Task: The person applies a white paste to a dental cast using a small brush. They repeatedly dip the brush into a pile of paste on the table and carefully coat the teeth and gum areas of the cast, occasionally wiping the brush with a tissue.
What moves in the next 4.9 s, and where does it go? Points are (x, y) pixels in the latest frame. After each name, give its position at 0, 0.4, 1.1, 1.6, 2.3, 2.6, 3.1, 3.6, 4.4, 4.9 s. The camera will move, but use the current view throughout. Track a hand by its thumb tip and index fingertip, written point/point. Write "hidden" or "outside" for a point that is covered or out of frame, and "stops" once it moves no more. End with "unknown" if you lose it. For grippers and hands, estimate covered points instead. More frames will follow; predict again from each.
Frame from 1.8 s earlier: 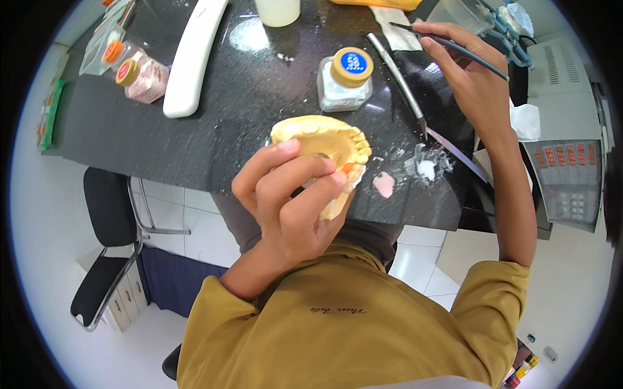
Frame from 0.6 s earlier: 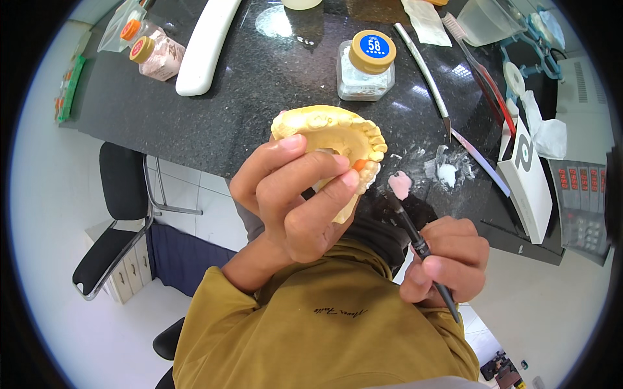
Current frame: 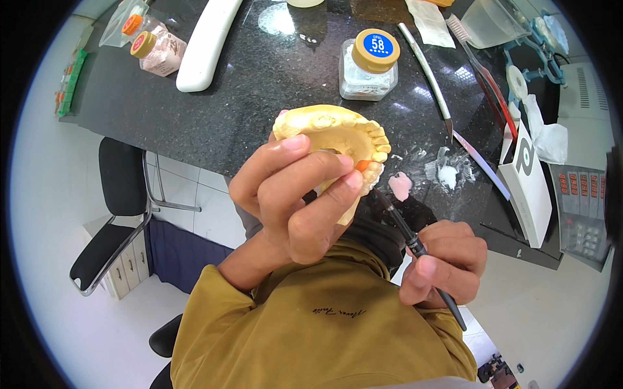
yellow dental cast: (339, 145) (338, 145) (337, 144) (338, 144) (361, 173) (360, 170) (357, 172) (387, 173) (386, 160) (383, 163)
small black brush: (422, 258) (421, 255) (419, 256) (422, 255) (420, 252) (415, 250) (432, 257) (517, 225) (501, 226) (504, 226)
right hand: (397, 267)/(418, 259) (397, 265)/(419, 258) (395, 264)/(417, 258) (396, 268)/(418, 259) (400, 263)/(426, 257) (398, 262)/(420, 255) (418, 270)/(450, 261) (506, 211)/(508, 205) (483, 212)/(488, 205) (487, 210)/(490, 205)

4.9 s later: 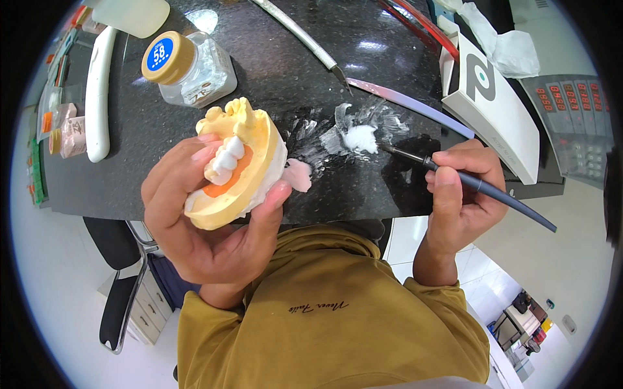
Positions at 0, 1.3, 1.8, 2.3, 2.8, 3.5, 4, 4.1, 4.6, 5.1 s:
yellow dental cast: (238, 169) (253, 160) (252, 161) (252, 164) stops
small black brush: (469, 181) (340, 240) (340, 239) (344, 240) (336, 241) stops
left hand: (267, 179)/(194, 153) (291, 173)/(224, 158) (290, 175)/(223, 158) (292, 177)/(217, 158) (297, 178)/(213, 155) stops
right hand: (438, 166)/(441, 157) (330, 246)/(345, 240) stops

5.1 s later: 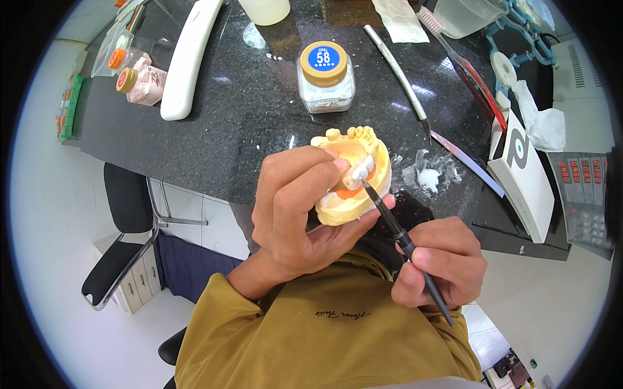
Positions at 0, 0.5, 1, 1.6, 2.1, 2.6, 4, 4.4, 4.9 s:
yellow dental cast: (354, 177) (343, 177) (383, 182) (408, 249) (398, 264) (393, 257) (349, 167) (353, 168) (355, 169)
small black brush: (410, 249) (541, 258) (525, 116) (560, 221) (525, 249) (521, 238) (494, 223) stops
crumpled white tissue: (543, 124) (543, 124) (520, 94) (475, 136) (409, 180) (404, 180) (511, 91) stops
left hand: (378, 200)/(337, 161) (371, 196)/(340, 171) (405, 215)/(374, 169) (419, 297)/(410, 221) (414, 299)/(407, 233) (414, 293)/(402, 221) (369, 194)/(323, 139) (373, 196)/(321, 138) (377, 201)/(335, 148)
right hand: (396, 255)/(417, 248) (564, 206)/(554, 172) (521, 107)/(531, 104) (528, 166)/(526, 152) (472, 256)/(458, 234) (474, 246)/(462, 217) (476, 206)/(480, 201) (471, 208)/(479, 202) (470, 210)/(477, 203)

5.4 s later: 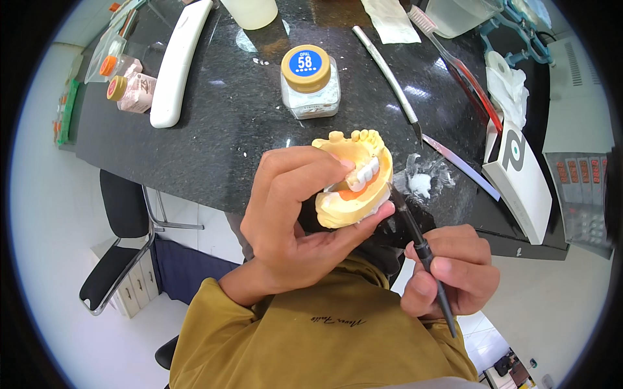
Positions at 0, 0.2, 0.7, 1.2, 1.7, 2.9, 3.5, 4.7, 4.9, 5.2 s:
small black brush: (426, 257) (419, 255) (415, 252) (417, 253) (416, 254) (414, 255) (423, 256) (416, 256) (417, 255) (453, 265)
right hand: (404, 271)/(437, 259) (398, 263)/(430, 256) (395, 260)/(424, 250) (397, 261)/(425, 252) (395, 261)/(423, 254) (393, 261)/(421, 253) (399, 261)/(427, 255) (396, 263)/(422, 258) (398, 262)/(425, 256) (434, 290)/(470, 257)

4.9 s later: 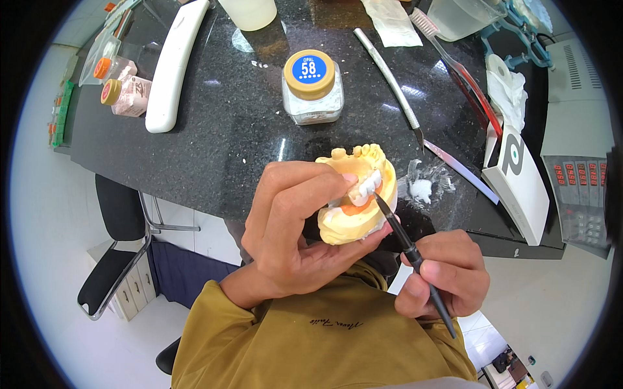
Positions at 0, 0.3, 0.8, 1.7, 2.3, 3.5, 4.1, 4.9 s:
yellow dental cast: (359, 195) (355, 196) (337, 199) (345, 205) (347, 211) (351, 194) (337, 186) (335, 183)
small black brush: (418, 262) (453, 272) (548, 167) (518, 199) (460, 204) hidden (473, 64) (494, 233)
crumpled white tissue: (506, 92) (506, 92) (506, 92) (434, 130) (367, 152) (497, 102) stops
left hand: (376, 220)/(348, 176) (377, 219)/(341, 177) (365, 231)/(325, 178) (374, 238)/(340, 179) (379, 240)/(338, 177) (373, 223)/(338, 178) (364, 217)/(328, 162) (361, 209)/(317, 159)
right hand: (398, 268)/(425, 263) (434, 295)/(470, 264) (532, 141)/(539, 122) (482, 133)/(473, 114) (401, 200)/(385, 183) outside (436, 48)/(437, 41) (483, 209)/(480, 196)

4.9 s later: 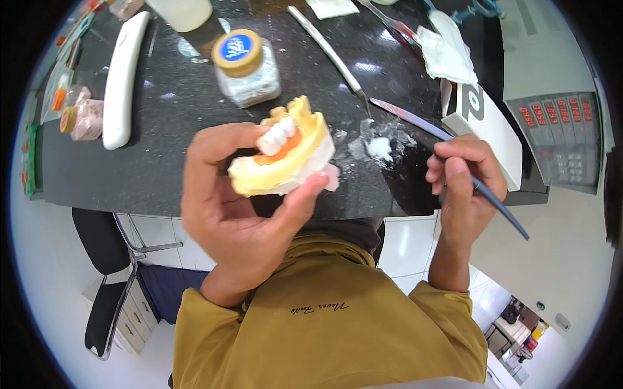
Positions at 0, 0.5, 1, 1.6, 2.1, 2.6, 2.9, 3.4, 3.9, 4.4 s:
yellow dental cast: (285, 154) (284, 152) (283, 153) (302, 157) (309, 160) stops
small black brush: (468, 179) (450, 194) (447, 193) (461, 200) (382, 224) (379, 222) (384, 223) (379, 227) (376, 223) (377, 222)
left hand: (319, 177)/(262, 132) (315, 175)/(246, 129) (316, 177)/(239, 131) (336, 183)/(277, 138) (329, 183)/(285, 144) (338, 179)/(292, 147) stops
right hand: (451, 157)/(445, 145) (421, 175)/(431, 166) (422, 177)/(432, 167) (440, 215)/(462, 195) (356, 232)/(388, 220) (355, 230)/(386, 217) (359, 231)/(389, 217) (355, 234)/(386, 222) (353, 233)/(382, 218) (356, 232)/(385, 217)

